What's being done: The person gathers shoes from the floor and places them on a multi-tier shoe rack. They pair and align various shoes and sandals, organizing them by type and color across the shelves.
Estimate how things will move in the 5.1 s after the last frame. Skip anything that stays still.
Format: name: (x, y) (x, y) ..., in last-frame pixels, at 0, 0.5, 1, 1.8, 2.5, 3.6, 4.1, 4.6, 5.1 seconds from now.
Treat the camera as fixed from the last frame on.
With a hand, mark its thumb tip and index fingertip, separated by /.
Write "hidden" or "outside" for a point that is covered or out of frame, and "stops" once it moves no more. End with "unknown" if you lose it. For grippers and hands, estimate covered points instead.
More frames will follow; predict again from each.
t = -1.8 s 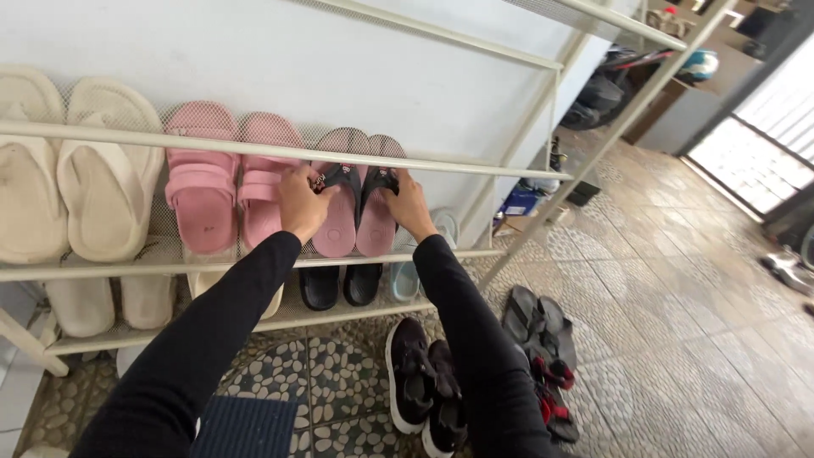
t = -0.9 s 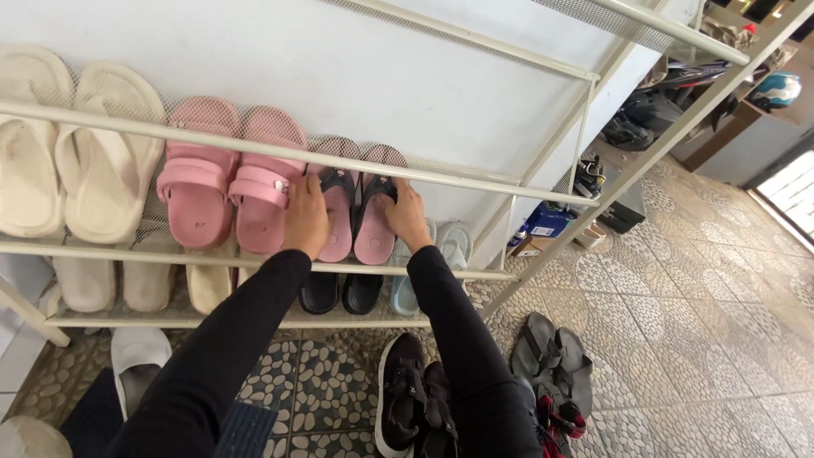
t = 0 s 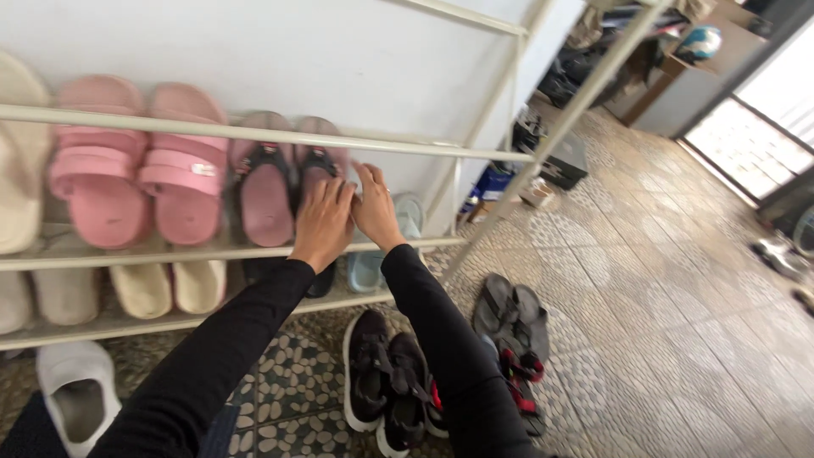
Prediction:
dark gray flip-flop: (493, 310) (493, 310) (493, 310) (487, 306) (512, 283) (439, 311) (395, 289) (408, 225) (392, 170)
dark gray flip-flop: (530, 323) (530, 323) (530, 323) (526, 319) (551, 291) (411, 234) (372, 207) (459, 198) (448, 152)
left hand: (344, 213)/(352, 187) (451, 262)/(455, 249) (506, 301)/(504, 294) (489, 337)/(482, 327) (530, 306)/(520, 296) (455, 283)/(446, 269) (430, 269)/(417, 233) (413, 262)/(363, 243) (384, 210)/(365, 196)
right hand: (352, 195)/(350, 162) (471, 253)/(469, 246) (535, 309)/(535, 306) (511, 341)/(525, 338) (547, 307)/(548, 307) (471, 301)/(470, 267) (426, 265)/(428, 260) (444, 219)/(450, 211) (433, 175)/(442, 160)

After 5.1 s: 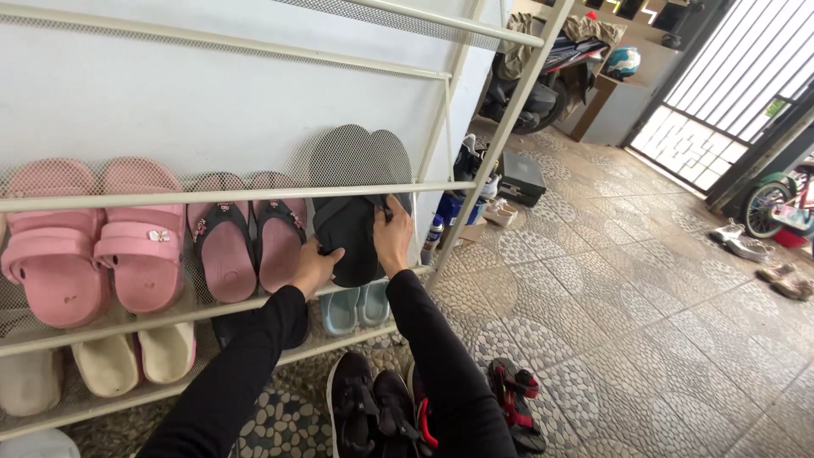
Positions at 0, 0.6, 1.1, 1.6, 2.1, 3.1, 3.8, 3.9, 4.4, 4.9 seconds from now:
dark gray flip-flop: (345, 207) (338, 206) (334, 207) (335, 206) (336, 178) stops
dark gray flip-flop: (393, 184) (394, 194) (392, 195) (389, 195) (388, 212) stops
black sandal with red straps: hidden hidden hidden hidden hidden outside outside outside outside (285, 392)
left hand: (342, 246)/(323, 236) (328, 246)/(312, 235) (321, 247)/(308, 235) (322, 248)/(308, 237) (354, 276)/(353, 254) (320, 425)/(317, 424) outside outside (286, 425)/(278, 419) (296, 335)/(286, 331)
right hand: (380, 207)/(389, 192) (374, 209)/(388, 190) (386, 205)/(390, 185) (384, 212)/(390, 183) (368, 244)/(381, 217) (338, 375)/(327, 364) outside outside (285, 414)/(281, 401) (293, 341)/(314, 320)

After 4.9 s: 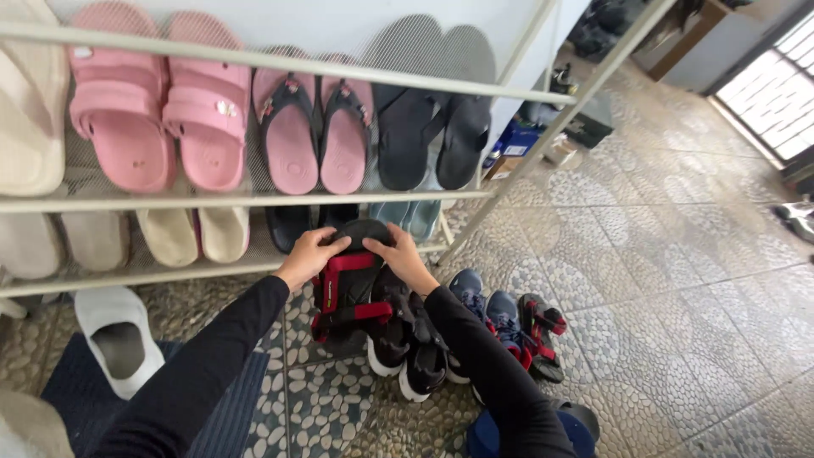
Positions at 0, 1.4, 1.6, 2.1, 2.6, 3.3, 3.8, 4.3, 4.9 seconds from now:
black sandal with red straps: (350, 288) (416, 135) (417, 137) (430, 135) (417, 127) stops
black sandal with red straps: (541, 335) (541, 335) (541, 335) (541, 335) (541, 335) (536, 320) (559, 316) (571, 244) (488, 175)
left hand: (354, 237)/(342, 232) (395, 64)/(380, 67) (398, 81)/(390, 72) (407, 159)/(421, 94) (462, 201)/(486, 161) (533, 308)/(535, 304) (523, 302)/(521, 298) (504, 202)/(500, 208) (480, 195)/(472, 170)
right hand: (356, 242)/(373, 226) (422, 161)/(444, 132) (426, 163)/(447, 137) (428, 165)/(457, 142) (465, 203)/(471, 189) (531, 339)/(538, 333) (556, 329)/(554, 325) (601, 263)/(589, 254) (532, 173)/(542, 166)

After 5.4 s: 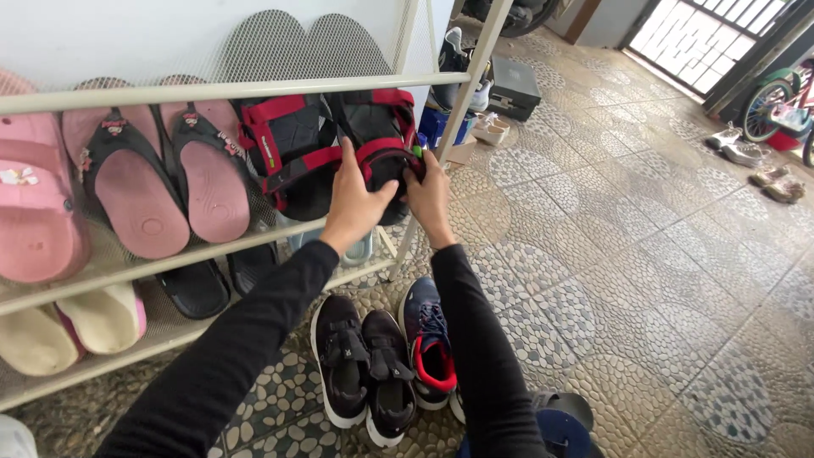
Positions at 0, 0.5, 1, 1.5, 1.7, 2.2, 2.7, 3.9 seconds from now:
pair of blue flip-flops: (553, 435) (553, 435) (553, 435) (553, 435) (553, 435) (553, 435) outside (528, 302)
left hand: (395, 185)/(344, 137) (370, 176)/(379, 120) (364, 172)/(374, 124) (393, 187)/(379, 109) (415, 199)/(420, 145) (532, 319)/(525, 321) outside/(538, 444) (487, 317)/(482, 296)
right hand: (409, 166)/(413, 152) (395, 155)/(402, 137) (387, 165)/(407, 136) (394, 186)/(428, 142) (399, 197)/(434, 149) (525, 321)/(520, 316) outside (508, 293)/(505, 295)

